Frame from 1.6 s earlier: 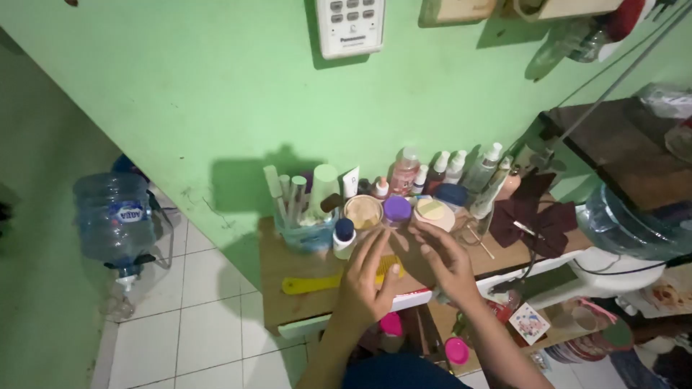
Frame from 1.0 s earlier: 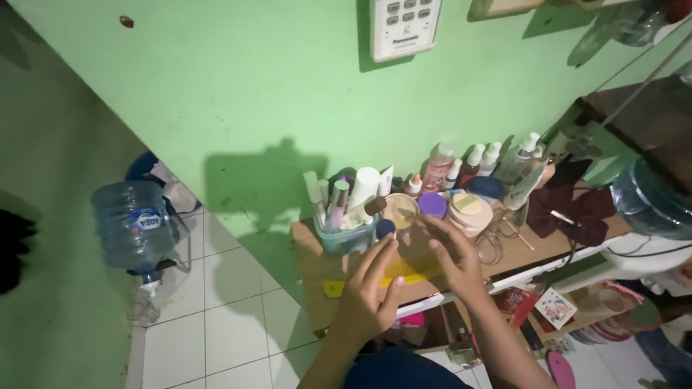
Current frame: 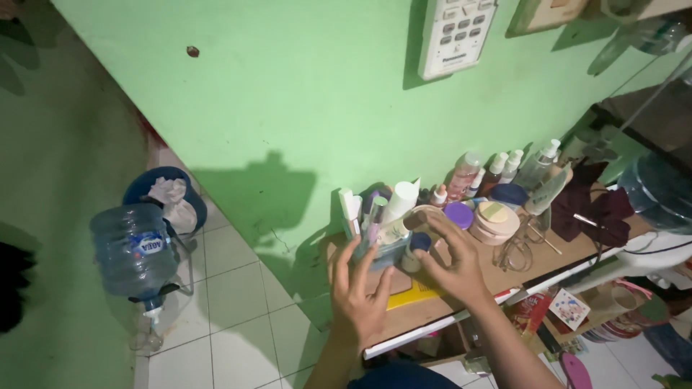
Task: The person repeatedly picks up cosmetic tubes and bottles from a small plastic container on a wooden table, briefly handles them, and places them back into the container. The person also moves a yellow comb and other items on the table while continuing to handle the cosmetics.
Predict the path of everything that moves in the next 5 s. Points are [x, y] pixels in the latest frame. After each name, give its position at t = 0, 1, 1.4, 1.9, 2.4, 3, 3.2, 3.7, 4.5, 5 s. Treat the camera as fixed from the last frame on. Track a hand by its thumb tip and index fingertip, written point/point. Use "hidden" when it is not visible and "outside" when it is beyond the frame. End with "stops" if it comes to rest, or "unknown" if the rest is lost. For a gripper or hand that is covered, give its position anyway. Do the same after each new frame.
cream tube with brown cap: [398, 228] [398, 228] [398, 228] [398, 228] [398, 228] [398, 228] [398, 228] [390, 232] [413, 236] [438, 250]
left hand: [394, 267]/[374, 244] [378, 254]/[347, 227] [366, 259]/[333, 232] [359, 262]/[328, 233] [367, 261]/[329, 231] [379, 253]/[360, 231] [379, 249]/[373, 234] [375, 245]/[369, 229] [395, 253]/[390, 238] [406, 267]/[400, 254]
right hand: [415, 250]/[424, 215] [394, 248]/[399, 219] [381, 253]/[388, 223] [374, 255]/[381, 220] [378, 254]/[393, 207] [393, 237]/[398, 214] [390, 234]/[394, 214] [399, 229]/[401, 213] [447, 235]/[452, 221] [485, 256]/[491, 241]

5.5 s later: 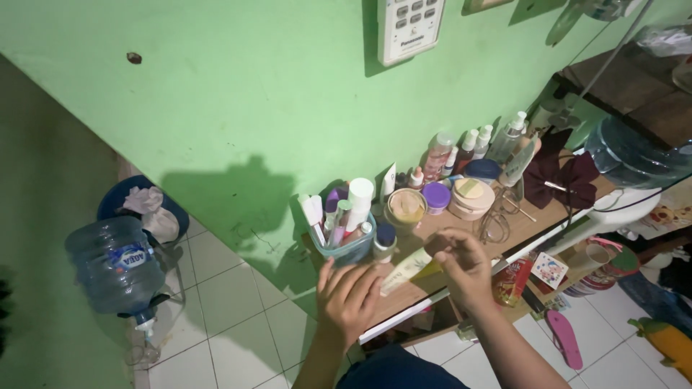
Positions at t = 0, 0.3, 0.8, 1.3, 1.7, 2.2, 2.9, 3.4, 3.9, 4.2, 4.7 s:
cream tube with brown cap: [409, 268] [403, 265] [401, 263] [400, 261] [398, 262] [395, 263] [389, 269] stops
white tube with red end: [359, 202] [359, 202] [359, 202] [359, 202] [359, 202] [359, 202] [359, 202] [361, 203] [368, 201] [377, 205] [397, 213]
left hand: [376, 279]/[377, 271] [393, 288]/[384, 270] [382, 283]/[382, 267] [383, 280]/[384, 265] [383, 279]/[384, 263] [379, 278]/[379, 262] [359, 255]/[355, 246] [354, 244]/[347, 230] [352, 244]/[345, 232] [355, 248]/[350, 234] [364, 250]/[357, 237]
right hand: [438, 255]/[440, 241] [428, 261]/[435, 250] [425, 260]/[429, 238] [420, 260]/[409, 248] [416, 259]/[409, 250] [411, 260]/[404, 243] [388, 231]/[386, 221] [358, 219]/[358, 180] [364, 213]/[366, 181] [379, 217]/[385, 185] [408, 229]/[436, 199]

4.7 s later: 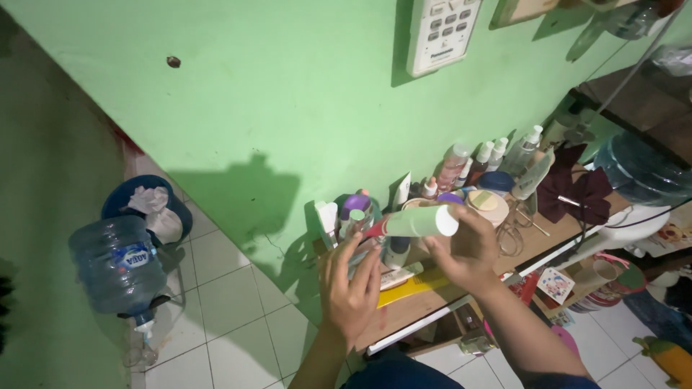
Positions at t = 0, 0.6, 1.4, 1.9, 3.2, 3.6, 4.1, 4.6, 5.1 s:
white tube with red end: [412, 223] [466, 234] [442, 259] [439, 263] [433, 259] [432, 259] [440, 251] [446, 240] [434, 235]
left hand: [380, 259]/[374, 245] [400, 266]/[398, 255] [428, 279]/[418, 261] [431, 284]/[422, 262] [406, 285]/[393, 266] [413, 285]/[401, 265] [421, 279]/[412, 254] [419, 271]/[417, 255] [417, 267]/[416, 253]
right hand: [427, 239]/[458, 211] [471, 252]/[503, 226] [444, 267]/[449, 250] [431, 276]/[433, 266] [443, 271]/[447, 221] [443, 271]/[448, 242] [441, 263]/[446, 239] [442, 256]/[448, 229] [431, 249]/[438, 221]

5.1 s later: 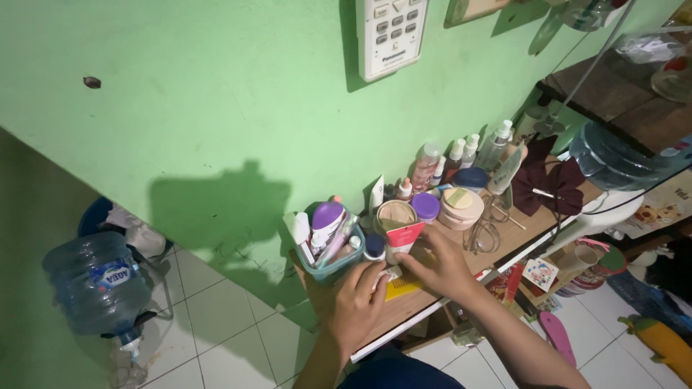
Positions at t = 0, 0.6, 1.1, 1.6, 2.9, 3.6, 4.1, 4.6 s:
slim pink bottle with silver cap: [337, 238] [337, 238] [337, 238] [337, 238] [334, 233] [342, 245] [375, 270] [387, 292]
left hand: [385, 277]/[384, 263] [383, 280]/[383, 264] [379, 285]/[376, 271] [364, 281]/[365, 276] [334, 264]/[334, 250] [337, 268]/[333, 254] [369, 291]/[356, 272] [369, 306]/[372, 295]
right hand: [398, 257]/[404, 228] [394, 260]/[401, 227] [407, 256]/[421, 216] [404, 251]/[405, 232] [343, 229]/[329, 225] [375, 241]/[342, 240] [401, 280]/[386, 271] [411, 296]/[406, 289]

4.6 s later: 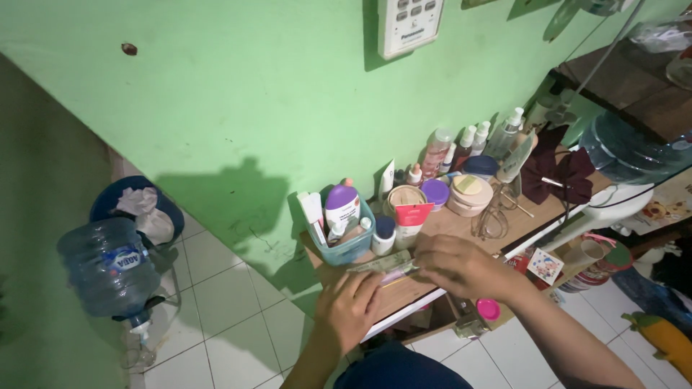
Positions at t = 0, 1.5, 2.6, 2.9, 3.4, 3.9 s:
left hand: [378, 286]/[381, 275] [374, 287]/[373, 275] [371, 287]/[369, 275] [372, 287]/[369, 276] [368, 286]/[366, 282] [354, 268]/[350, 259]
right hand: [421, 275]/[415, 268] [391, 300]/[386, 293] [392, 310]/[391, 301] [390, 308]/[388, 294] [389, 290]/[384, 284] [364, 252]/[360, 241]

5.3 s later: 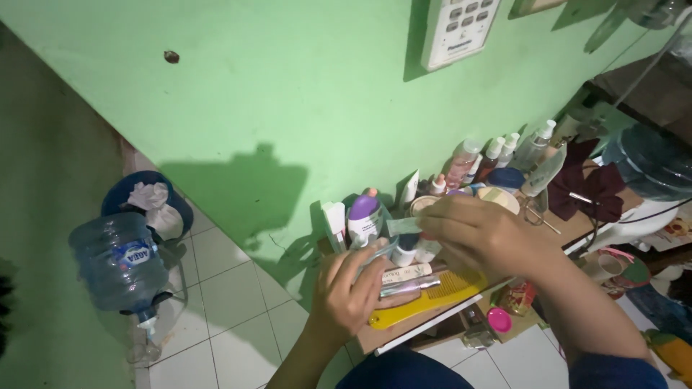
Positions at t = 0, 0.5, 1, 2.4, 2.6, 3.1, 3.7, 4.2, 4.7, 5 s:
small pale blue-white tube: [403, 226] [420, 263] [407, 273] [413, 275] [404, 279] stops
left hand: [383, 264]/[382, 256] [398, 289]/[398, 278] [405, 297]/[410, 284] [411, 293]/[411, 284] [400, 281]/[400, 274] [369, 254]/[362, 241] [354, 242]/[356, 230] [359, 244]/[353, 233] [356, 238]/[353, 233] [354, 238]/[353, 238]
right hand: [432, 240]/[419, 232] [465, 280]/[452, 273] [444, 281]/[436, 276] [445, 291]/[438, 279] [432, 284]/[426, 270] [393, 241]/[383, 235] [366, 235]/[390, 238] [364, 240]/[363, 242] [368, 228]/[360, 227] [381, 230]/[370, 232]

